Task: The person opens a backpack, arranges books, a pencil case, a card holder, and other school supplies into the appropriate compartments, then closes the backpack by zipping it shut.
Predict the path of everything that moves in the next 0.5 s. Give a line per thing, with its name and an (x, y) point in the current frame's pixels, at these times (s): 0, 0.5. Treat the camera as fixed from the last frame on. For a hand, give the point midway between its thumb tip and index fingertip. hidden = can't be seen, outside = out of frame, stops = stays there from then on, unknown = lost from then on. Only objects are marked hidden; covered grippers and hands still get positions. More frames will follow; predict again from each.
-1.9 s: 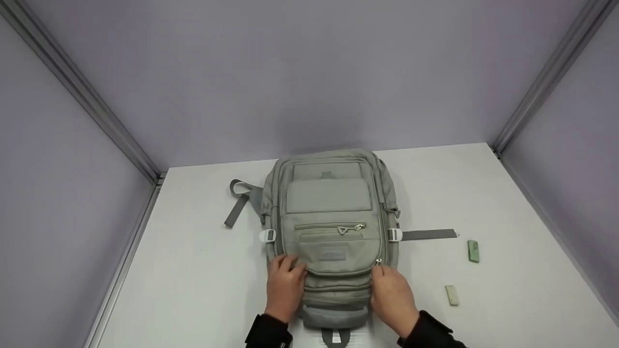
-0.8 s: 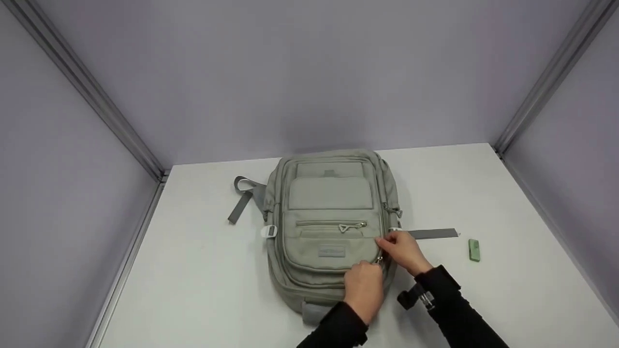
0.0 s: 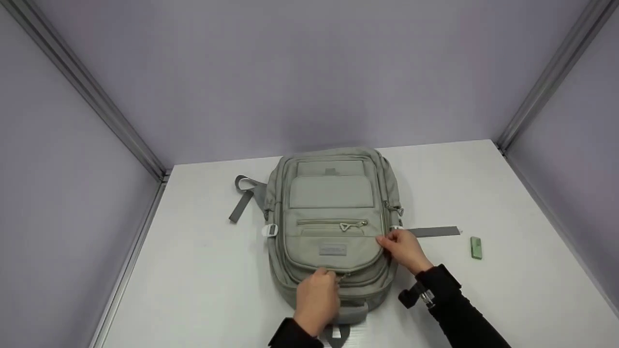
left hand: (334, 283) (285, 270)

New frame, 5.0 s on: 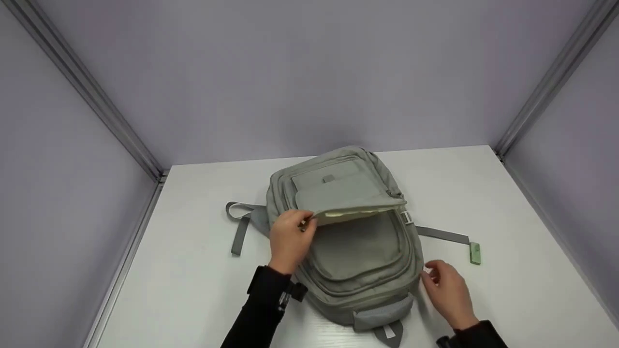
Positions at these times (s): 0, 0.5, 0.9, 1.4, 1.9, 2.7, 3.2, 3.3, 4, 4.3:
pale cream eraser: (451, 294) (450, 292) (421, 264) (368, 237) (353, 229) stops
green eraser: (475, 253) (475, 253) (475, 253) (475, 253) (475, 253) (474, 249) (474, 247) (473, 248) (387, 226) hidden
right hand: (423, 267) (447, 288) (418, 257) (371, 232) (358, 228) (455, 229) (475, 249) (476, 249) (383, 227) (374, 227)

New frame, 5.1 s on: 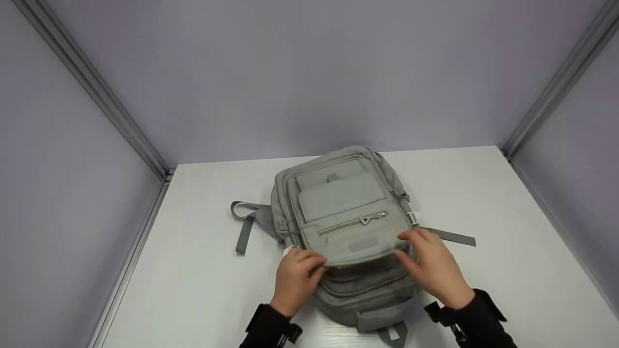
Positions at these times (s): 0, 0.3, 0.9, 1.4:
left hand: (326, 259) (327, 270) (290, 230) (295, 232)
right hand: (397, 243) (386, 266) stops

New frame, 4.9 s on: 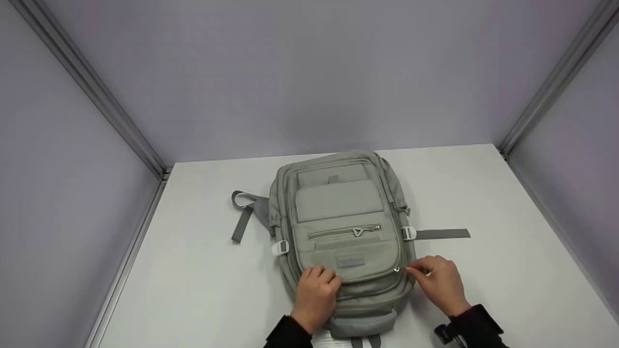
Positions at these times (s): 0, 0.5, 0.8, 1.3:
right hand: (406, 265) (409, 240) (404, 222) (395, 202)

